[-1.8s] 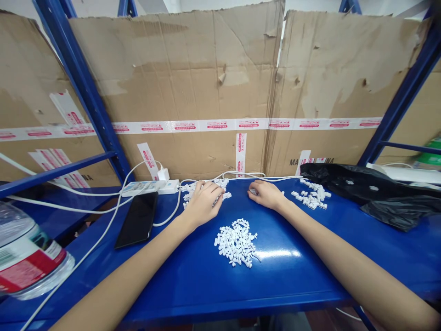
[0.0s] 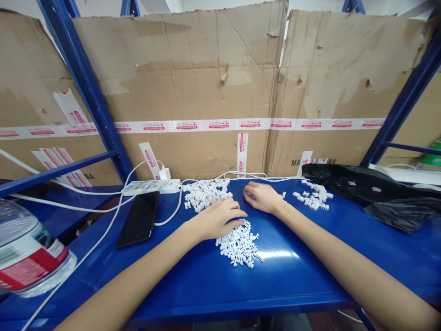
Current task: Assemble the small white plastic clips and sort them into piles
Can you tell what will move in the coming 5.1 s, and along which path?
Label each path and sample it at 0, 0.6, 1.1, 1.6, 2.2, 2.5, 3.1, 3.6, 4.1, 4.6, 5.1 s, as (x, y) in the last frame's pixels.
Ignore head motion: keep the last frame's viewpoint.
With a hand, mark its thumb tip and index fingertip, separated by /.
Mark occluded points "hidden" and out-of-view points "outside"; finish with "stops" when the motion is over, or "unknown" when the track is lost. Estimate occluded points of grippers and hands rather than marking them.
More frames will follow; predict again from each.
white plastic clip housing: hidden hidden (243, 195) (243, 194) (244, 194) (243, 195) (234, 196) stops
small white plastic lever: hidden hidden hidden hidden (237, 212) (237, 199) (231, 194) hidden hidden hidden hidden
left hand: (243, 223)/(248, 219) (239, 223)/(242, 226) (236, 223)/(241, 229) (231, 223)/(236, 225) (235, 213)/(238, 215) (235, 201)/(236, 202) (230, 195)/(230, 196) (229, 194)/(229, 196) (229, 195)/(230, 196) (230, 196)/(231, 194) (229, 196)/(233, 197)
right hand: (245, 194)/(246, 195) (243, 193)/(244, 194) (243, 196)/(243, 194) (243, 197)/(243, 196) (243, 197)/(242, 195) (241, 198)/(239, 193) (231, 202)/(234, 197) (230, 203)/(238, 202) stops

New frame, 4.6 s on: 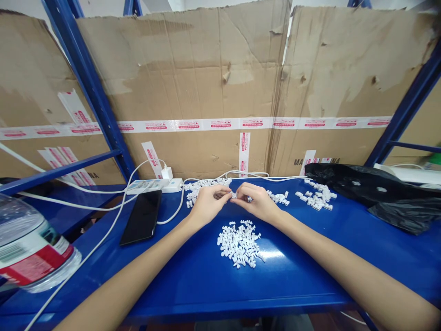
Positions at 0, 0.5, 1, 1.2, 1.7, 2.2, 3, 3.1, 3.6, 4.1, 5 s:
white plastic clip housing: (234, 196) (234, 195) (234, 195) (235, 194) (235, 193) (225, 185) (233, 199) (234, 199) (233, 200) (234, 198) (239, 202)
left hand: (232, 195)/(233, 194) (231, 195)/(235, 196) (231, 195)/(236, 195) (231, 196)/(237, 195) (233, 196)/(238, 197) (228, 190)/(223, 185) (236, 201)/(233, 198) (236, 202)/(233, 199) (235, 200)/(233, 198) (235, 198)/(232, 197) (240, 204)/(236, 204)
right hand: (233, 200)/(241, 203) (233, 200)/(241, 204) (234, 199)/(242, 203) (235, 197)/(242, 202) (236, 196)/(242, 201) (230, 206)/(235, 208) (234, 217)/(234, 220) (235, 218)/(234, 221) (236, 209)/(237, 208) (239, 206)/(240, 208) (244, 209)/(245, 215)

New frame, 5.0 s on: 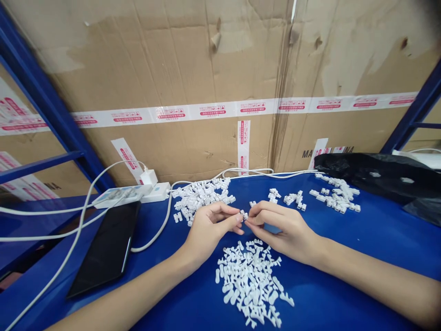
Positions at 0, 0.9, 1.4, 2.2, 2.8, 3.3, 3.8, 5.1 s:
white plastic clip housing: (244, 214) (244, 215) (247, 219) (245, 227) stops
left hand: (246, 217)/(240, 216) (248, 222)/(242, 221) (244, 226)/(248, 226) (248, 238)/(255, 221) (248, 238)/(256, 223) (248, 239)/(257, 224) (248, 239)/(258, 225) (247, 239)/(254, 228)
right hand: (252, 225)/(255, 233) (252, 228)/(246, 228) (251, 227)/(246, 216) (253, 233)/(248, 228) (252, 233)/(249, 231) (253, 233)/(251, 233) stops

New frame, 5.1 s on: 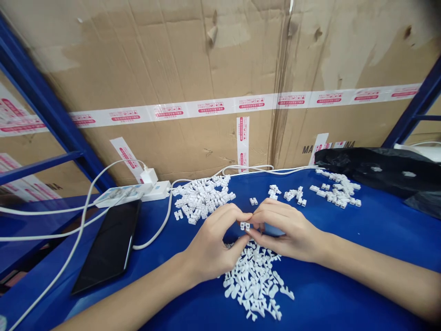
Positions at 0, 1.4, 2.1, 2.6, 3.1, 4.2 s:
right hand: (252, 229)/(252, 231) (254, 235)/(247, 231) (254, 238)/(250, 237) (253, 237)/(252, 241) (253, 239)/(257, 244) (254, 236)/(256, 240)

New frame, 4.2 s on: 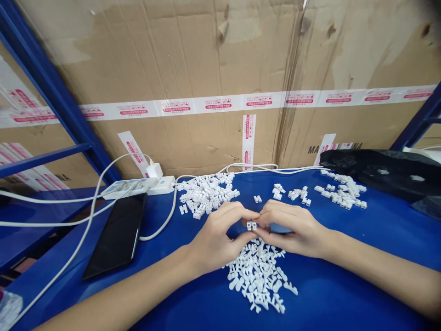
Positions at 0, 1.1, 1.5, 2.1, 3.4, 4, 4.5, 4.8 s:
white plastic clip housing: (252, 226) (251, 214) (248, 218) (248, 214) (253, 209) (249, 214) hidden hidden
left hand: (258, 234)/(260, 221) (256, 224)/(256, 210) (250, 213)/(253, 214) (249, 209)/(252, 206) (249, 212)/(249, 208) (253, 220)/(255, 213) (219, 196)/(217, 191) (229, 202)/(226, 199)
right hand: (260, 231)/(261, 235) (254, 219)/(261, 221) (252, 231)/(256, 226) (253, 220)/(252, 216) (256, 211)/(252, 216) (253, 214)/(248, 218) (260, 212)/(259, 219) (270, 193)/(271, 192)

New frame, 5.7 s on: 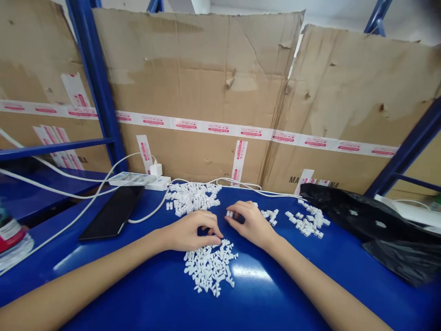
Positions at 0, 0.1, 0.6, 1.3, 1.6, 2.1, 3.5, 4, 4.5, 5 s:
white plastic clip housing: (229, 214) (229, 215) (226, 213) (224, 214) (222, 217) (223, 217) (222, 222) (221, 222) (219, 222) (214, 216)
small white plastic lever: hidden hidden (218, 230) (219, 219) (217, 219) (218, 217) hidden hidden hidden hidden
left hand: (222, 244)/(221, 242) (222, 240)/(220, 242) (221, 229)/(218, 233) (219, 219)/(218, 221) (218, 219)/(216, 218) (218, 217)/(223, 215) (218, 222)/(219, 226) (218, 223)/(218, 224) (218, 227)/(220, 226) (214, 223)/(210, 221)
right hand: (227, 217)/(225, 214) (228, 217)/(224, 214) (224, 217)/(223, 213) (220, 218)/(220, 213) (216, 223)/(217, 215) (218, 223)/(218, 217) (216, 229)/(217, 220) (217, 230)/(216, 221) (218, 227)/(217, 213) (217, 242)/(216, 237)

